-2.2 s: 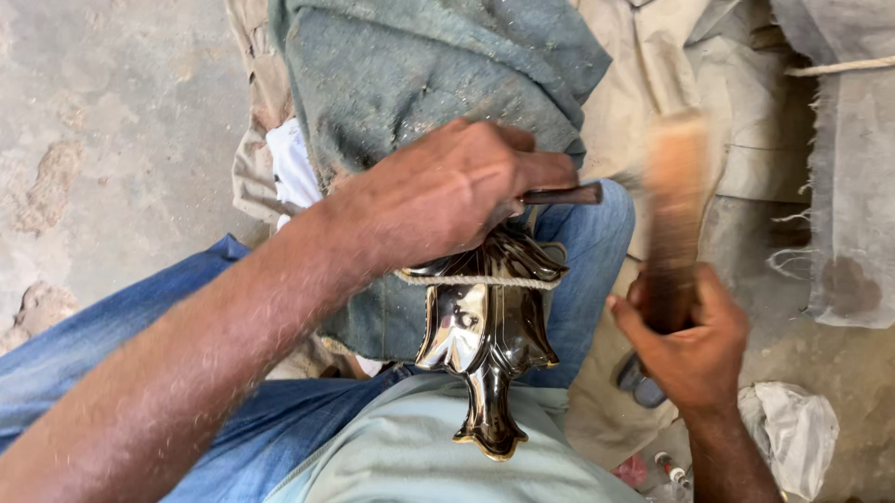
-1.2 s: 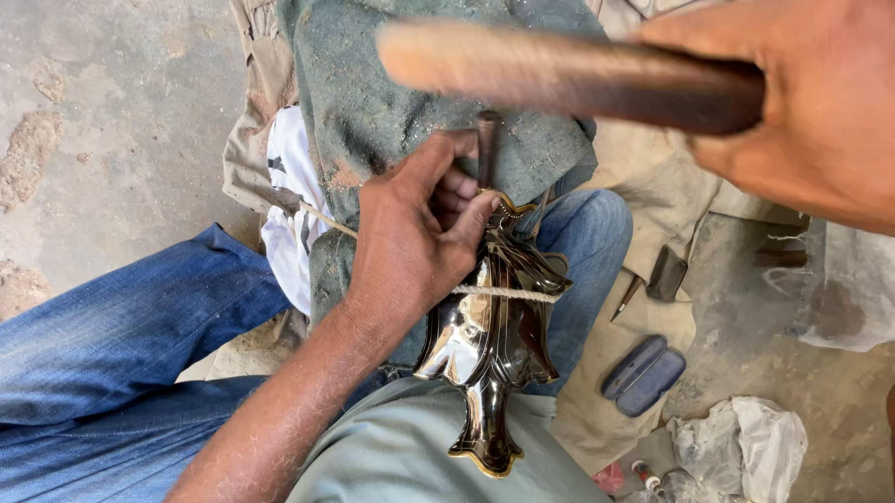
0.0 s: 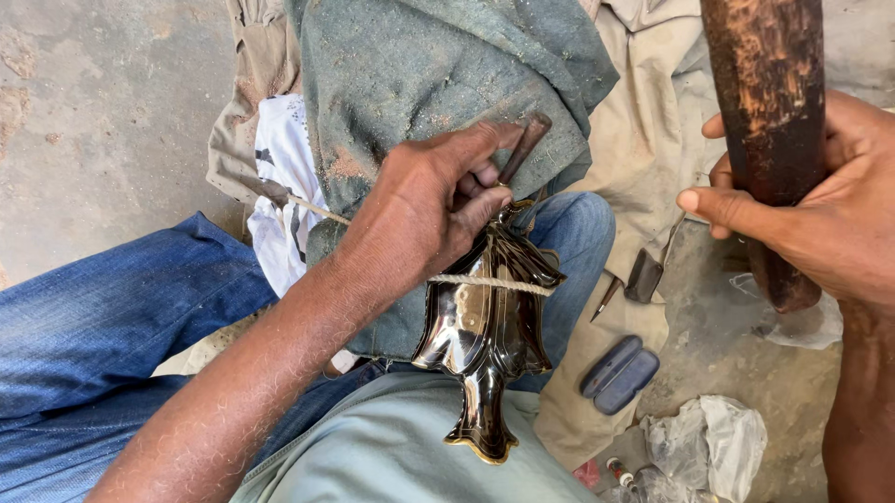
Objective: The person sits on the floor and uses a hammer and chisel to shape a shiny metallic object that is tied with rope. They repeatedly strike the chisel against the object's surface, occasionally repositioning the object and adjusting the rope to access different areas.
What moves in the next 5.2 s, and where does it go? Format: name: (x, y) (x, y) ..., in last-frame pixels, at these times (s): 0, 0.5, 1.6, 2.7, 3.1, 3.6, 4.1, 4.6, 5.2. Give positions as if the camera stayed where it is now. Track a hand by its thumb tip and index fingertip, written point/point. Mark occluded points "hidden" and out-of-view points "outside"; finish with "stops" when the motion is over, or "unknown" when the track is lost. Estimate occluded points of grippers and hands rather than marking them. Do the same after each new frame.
wooden stick mallet: (772, 119) (659, 203) (724, 123) (854, 44) (705, 195) (674, 200) (879, 126) (730, 228) (680, 300)
small metal chisel: (520, 154) (549, 184) (518, 166) (477, 137) (508, 174) (497, 181) (497, 151) (514, 201) (576, 196)
left hand: (504, 200)/(520, 130) (522, 201)/(564, 161) (506, 198)/(523, 142) (483, 186)/(474, 139) (490, 200)/(519, 142) (493, 206)/(501, 160) (493, 199)/(495, 137) (492, 214)/(523, 179) (541, 192)/(593, 178)
right hand: (696, 186)/(719, 139) (667, 293)/(689, 265) (732, 207)/(745, 141) (740, 132)/(741, 89) (719, 281)/(756, 183) (742, 281)/(766, 195) (735, 199)/(779, 157) (673, 300)/(707, 267) (584, 347)/(618, 309)

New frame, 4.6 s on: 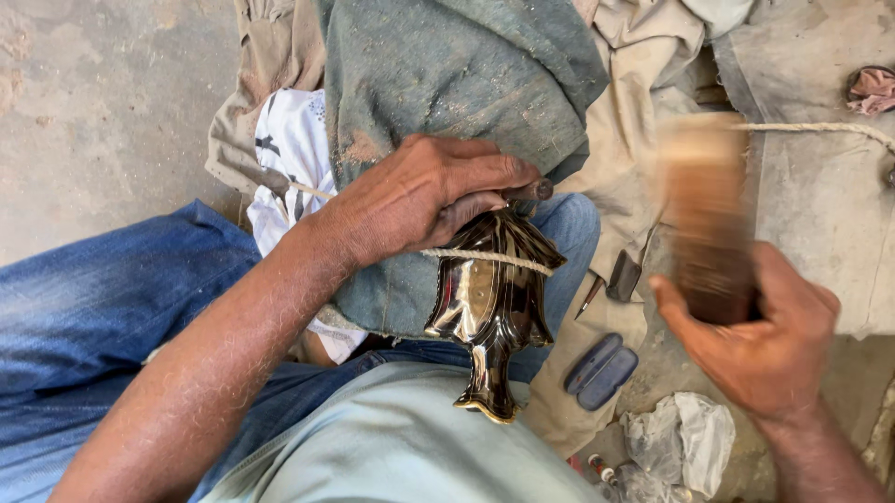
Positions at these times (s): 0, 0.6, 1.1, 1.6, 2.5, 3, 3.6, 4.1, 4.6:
wooden stick mallet: (708, 224) (661, 293) (601, 311) (592, 301) (689, 348) (714, 197) (749, 85) (812, 67) (740, 205)
small metal chisel: (526, 191) (575, 193) (583, 210) (575, 242) (569, 209) (566, 171) (529, 137) (482, 126) (569, 174)
left hand: (505, 204)/(535, 171) (544, 189)/(590, 177) (567, 186)/(596, 199) (568, 218)/(574, 232) (558, 185)/(598, 196) (523, 164)/(581, 144) (503, 173)/(531, 114) (491, 167)/(471, 132) (537, 188)/(583, 154)
right hand: (659, 289)/(688, 259) (575, 339)/(605, 304) (541, 340)/(569, 322) (536, 327)/(560, 316) (576, 334)/(609, 327) (644, 270)/(691, 233) (684, 171)/(703, 101) (695, 147)/(668, 55) (636, 271)/(669, 227)

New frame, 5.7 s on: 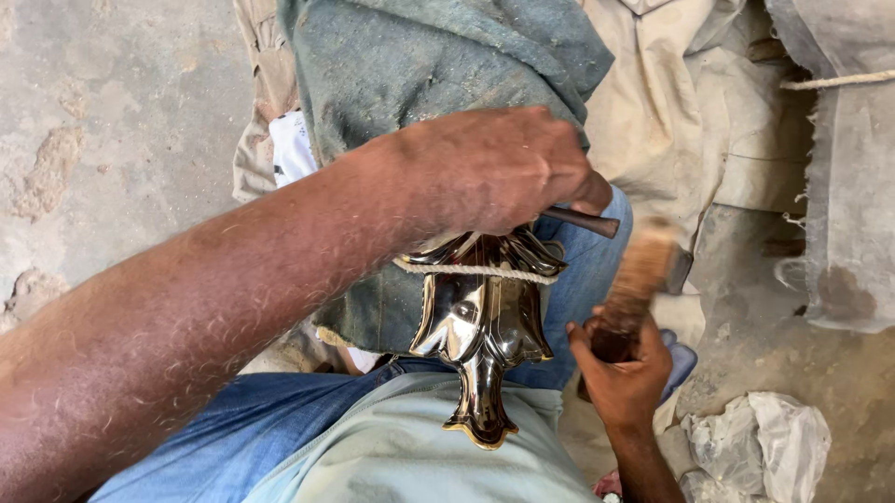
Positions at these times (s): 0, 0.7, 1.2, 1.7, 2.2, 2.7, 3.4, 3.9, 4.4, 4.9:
wooden stick mallet: (632, 293) (664, 258) (728, 233) (756, 308) (674, 357) (569, 421) stops
small metal chisel: (576, 218) (559, 206) (551, 205) (394, 159) (385, 271) (394, 259) (408, 241) (399, 233) (382, 210) (385, 203)
shiny bell-shaped metal ornament: (482, 312) (482, 312) (482, 312) (482, 312) (466, 298) (514, 329) (497, 307) (460, 294) (445, 280) (442, 285)
thin white rope: (477, 271) (477, 271) (477, 271) (477, 271) (477, 271) (491, 237) (514, 234) (472, 219) (470, 202) (474, 221)
left hand: (571, 184)/(595, 204) (532, 174)/(601, 177) (520, 205)/(573, 180) (406, 182)/(388, 150) (373, 305)/(381, 273) (391, 273)/(403, 238) (468, 240)/(466, 216) (414, 247)/(418, 200) (383, 228)/(395, 186) (380, 217)/(391, 188)
right hand: (575, 332)/(597, 321) (615, 305)/(639, 295) (648, 280)/(667, 277) (647, 308)/(676, 295) (519, 382)/(520, 317) (536, 381)/(556, 278) (454, 394)/(432, 345) (567, 311)/(566, 278) (509, 228)/(521, 185) (529, 217)/(540, 179)

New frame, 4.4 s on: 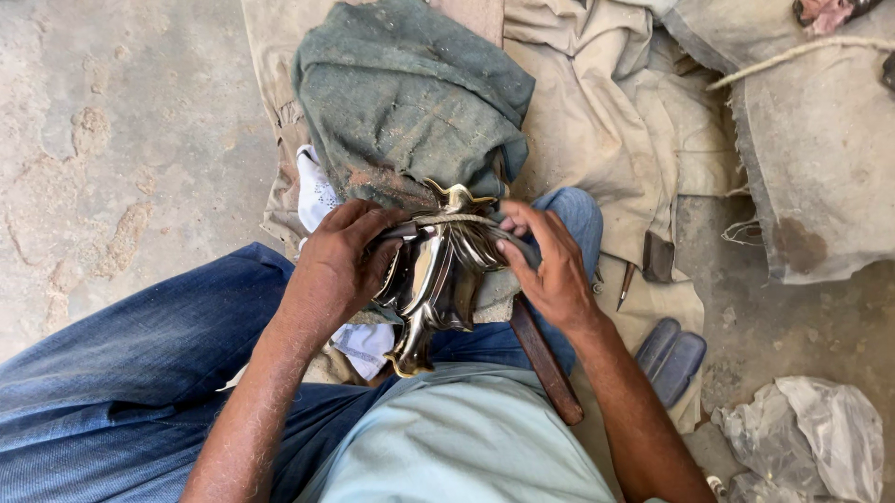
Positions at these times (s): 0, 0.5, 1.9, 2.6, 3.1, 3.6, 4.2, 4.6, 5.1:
wooden stick mallet: (544, 358) (544, 358) (544, 358) (535, 369) (574, 338) (621, 262) (642, 258) (594, 243) (609, 233)
small metal chisel: (392, 233) (394, 227) hidden (337, 267) (443, 169) (510, 174) (526, 191) stops
thin white rope: (453, 218) (451, 226) (449, 260) stops
left hand: (393, 247)/(400, 215) (390, 239)/(397, 216) (392, 327)/(396, 267) (319, 290)/(362, 260) (450, 203)/(457, 184) (493, 198)/(520, 159) (497, 189)/(541, 172) (497, 184)/(543, 170) (490, 183)/(542, 167)
right hand: (498, 245)/(501, 209) (503, 228)/(507, 198) (503, 258)/(500, 229) (504, 336)/(508, 288) (556, 359)/(560, 321) (563, 332)/(582, 306) (574, 306)/(597, 293) (578, 302)/(601, 291) (575, 285)/(596, 263)

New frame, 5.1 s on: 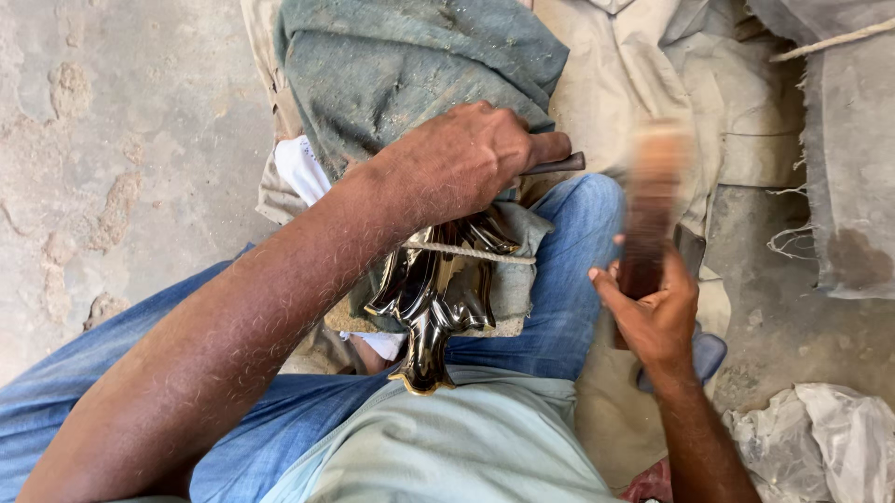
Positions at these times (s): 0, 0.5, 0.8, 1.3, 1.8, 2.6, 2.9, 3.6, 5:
wooden stick mallet: (649, 224) (692, 218) (626, 211) (697, 219) (667, 217) (754, 189) (679, 186) (808, 126) (657, 97)
small metal chisel: (548, 165) (543, 166) (547, 163) (540, 168) (544, 169) (536, 165) (538, 156) (520, 141) (483, 118)
left hand: (510, 156)/(573, 138) (501, 162)/(565, 135) (504, 158)/(568, 133) (503, 154)/(570, 136) (502, 165)/(567, 140) (511, 174)/(557, 135) (516, 178)/(555, 128) (502, 174)/(533, 110) (478, 154)/(474, 92)
right hand: (597, 271)/(623, 248) (609, 269)/(633, 238) (603, 268)/(622, 242) (615, 266)/(641, 239) (614, 272)/(635, 246) (632, 260)/(657, 233) (651, 251)/(675, 220) (685, 225)/(713, 197) (734, 160)/(735, 100)

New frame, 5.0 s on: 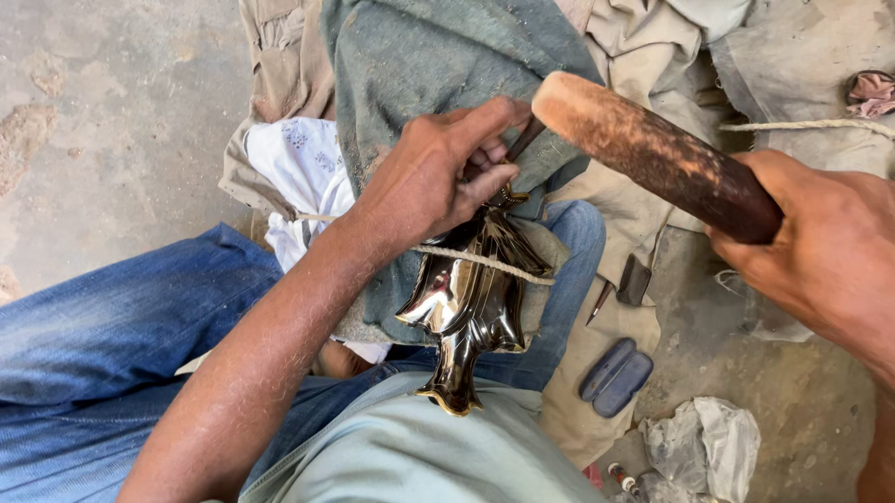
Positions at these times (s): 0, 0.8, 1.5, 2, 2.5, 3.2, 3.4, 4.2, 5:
wooden stick mallet: (657, 156) (775, 117) (749, 100) (658, 151) (819, 94) (619, 181) (647, 150) (647, 120) (609, 157)
small metal chisel: (522, 142) (512, 155) (514, 151) (505, 153) (499, 153) (480, 163) (490, 151) (475, 158) (463, 165)
left hand: (506, 175)/(521, 117) (510, 183)/(519, 128) (504, 183)/(515, 133) (497, 185)/(501, 150) (492, 186)/(499, 144) (488, 180)/(495, 149) (488, 182)/(479, 155) (472, 177)/(481, 142) (474, 171)/(473, 151)
right hand: (711, 222)/(720, 174) (704, 206)/(744, 132) (706, 223)/(733, 186) (712, 221)/(728, 174) (704, 218)/(749, 179) (706, 233)/(730, 188) (696, 229)/(716, 188) (659, 212)/(699, 173) (700, 216)/(729, 197)

